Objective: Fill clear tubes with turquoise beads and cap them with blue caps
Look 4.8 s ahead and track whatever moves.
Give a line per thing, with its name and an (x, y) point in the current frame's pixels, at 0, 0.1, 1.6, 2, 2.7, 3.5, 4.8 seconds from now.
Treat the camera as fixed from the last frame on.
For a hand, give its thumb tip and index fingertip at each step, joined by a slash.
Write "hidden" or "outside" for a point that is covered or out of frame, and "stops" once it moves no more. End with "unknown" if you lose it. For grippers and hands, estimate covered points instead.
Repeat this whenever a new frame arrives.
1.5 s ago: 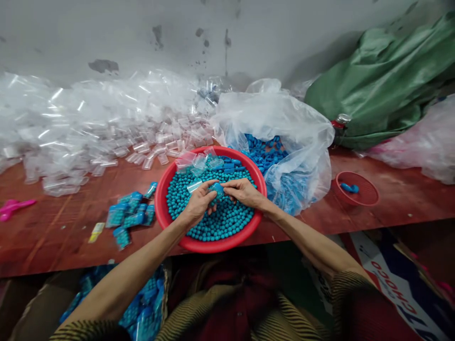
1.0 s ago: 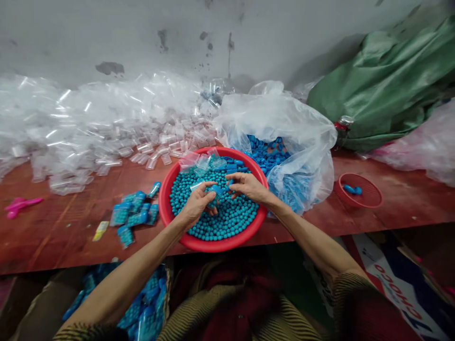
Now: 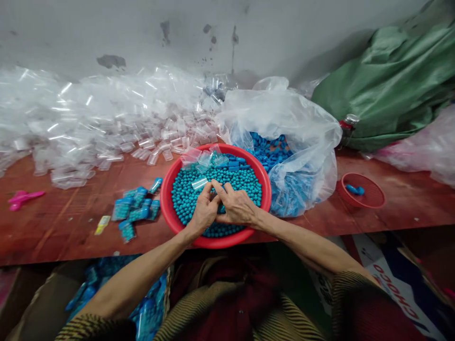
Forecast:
left hand: (224, 194)/(221, 188) (223, 193)/(221, 188) (220, 196)/(221, 195) (230, 190)/(228, 189) (220, 193)/(220, 191) (169, 225)/(168, 212) (166, 186)/(170, 180)
right hand: (212, 213)/(210, 181) (211, 212)/(209, 180) (231, 173)/(231, 169) (234, 174)/(232, 174) (231, 179)/(227, 172) (233, 179)/(232, 173) (235, 177)/(228, 171)

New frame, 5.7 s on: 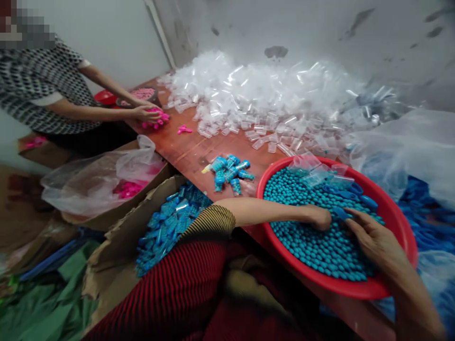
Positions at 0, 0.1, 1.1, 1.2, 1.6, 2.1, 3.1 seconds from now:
clear tube with turquoise beads: (332, 221) (333, 217) (327, 214) (327, 214) (328, 211) (327, 218) (327, 211)
left hand: (331, 225)/(328, 226) (332, 222)/(330, 223) (350, 226)/(340, 211) (350, 224)/(339, 205) (348, 222)/(340, 201) (343, 225)/(341, 206) (344, 221)/(341, 200)
right hand: (348, 222)/(343, 211) (345, 222)/(340, 213) (344, 215)/(333, 212) (345, 215)/(334, 213) (347, 215)/(337, 217) (344, 223)/(329, 219) (317, 224)/(334, 197)

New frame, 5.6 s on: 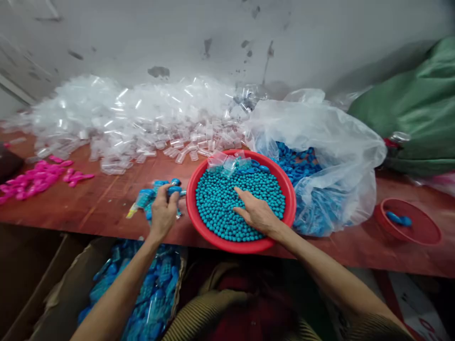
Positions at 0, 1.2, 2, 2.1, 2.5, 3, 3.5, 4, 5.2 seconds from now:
clear tube with turquoise beads: hidden hidden (245, 198) (242, 198) (236, 199) (238, 199) (234, 202) (238, 200) (236, 198)
blue cap: hidden hidden hidden hidden hidden hidden hidden (252, 194) (243, 190)
right hand: (235, 208)/(234, 187) (249, 176)/(245, 172) (256, 176)/(252, 172) (256, 178)/(254, 176) (248, 179)/(245, 178) (252, 196)/(245, 190) (257, 198)/(247, 185) (248, 203)/(241, 193) (247, 197)/(240, 191)

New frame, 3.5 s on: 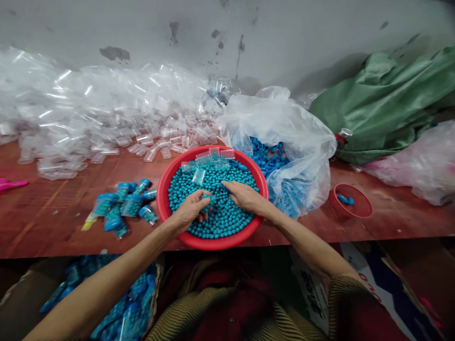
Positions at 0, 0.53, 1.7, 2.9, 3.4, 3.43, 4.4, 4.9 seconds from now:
clear tube with turquoise beads: (208, 201) (213, 198) (211, 196) (210, 198) (211, 198) (212, 198) (208, 199) (144, 194)
blue cap: hidden (226, 190) (217, 188) (212, 193) (214, 194) (213, 194) (208, 194) (147, 192)
left hand: (214, 198)/(212, 196) (216, 197)/(216, 191) (216, 199)/(215, 185) (215, 197)/(215, 188) (216, 199)/(215, 190) (216, 199)/(215, 189) (214, 198)/(212, 190) (150, 194)/(150, 184)
right hand: (232, 194)/(222, 182) (222, 200)/(215, 191) (221, 194)/(214, 188) (216, 197)/(207, 196) (221, 194)/(218, 179) (221, 193)/(217, 179) (201, 220)/(207, 184) (213, 209)/(207, 200)

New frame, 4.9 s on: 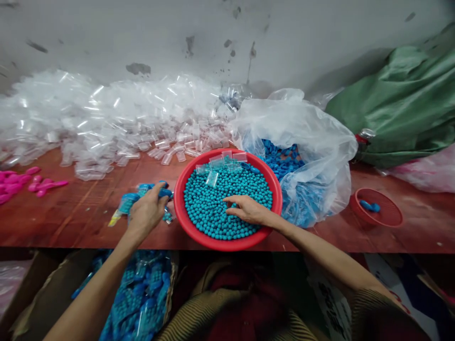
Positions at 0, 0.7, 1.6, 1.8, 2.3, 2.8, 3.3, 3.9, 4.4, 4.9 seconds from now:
blue cap: hidden hidden hidden hidden (235, 184) (234, 183) (238, 179) (232, 189) (232, 193) (234, 198)
left hand: (168, 194)/(169, 185) (215, 182)/(225, 183) (229, 198)/(231, 196) (232, 197)/(233, 195) (237, 191)/(231, 188) (237, 188)/(232, 186) (236, 188)/(232, 184) (236, 193)/(231, 185) (237, 197)/(233, 188) (236, 200)/(234, 189)
right hand: (227, 210)/(220, 201) (249, 174)/(246, 169) (248, 184)/(245, 186) (244, 188)/(240, 188) (240, 186)/(235, 185) (241, 186)/(235, 184) (243, 182)/(238, 182) (238, 193)/(232, 193) (239, 197)/(234, 199) (239, 201)/(235, 202)

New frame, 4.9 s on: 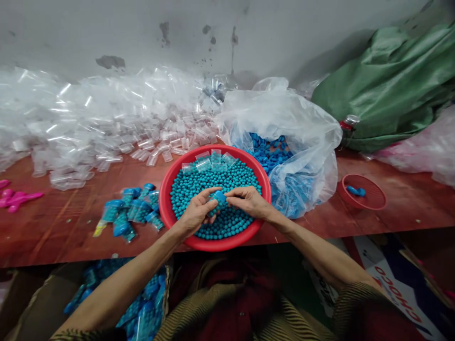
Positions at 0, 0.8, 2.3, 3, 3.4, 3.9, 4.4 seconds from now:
clear tube with turquoise beads: (218, 201) (216, 198) (208, 199) (131, 207) hidden hidden hidden
blue cap: (220, 197) (217, 195) (208, 196) (132, 203) hidden hidden hidden
bunch of capped bead tubes: (132, 209) (132, 209) (132, 209) (132, 209) (129, 213) (117, 221) (109, 219)
left hand: (222, 199)/(222, 187) (222, 197)/(220, 188) (215, 199)/(214, 190) (136, 206)/(132, 196) (152, 199)/(146, 188) (156, 213)/(159, 207) (129, 244)/(135, 232)
right hand: (226, 200)/(223, 200) (225, 198)/(222, 198) (207, 222)/(208, 180) (209, 212)/(204, 186) (209, 216)/(202, 197) (207, 213)/(200, 203) (232, 176)/(229, 165)

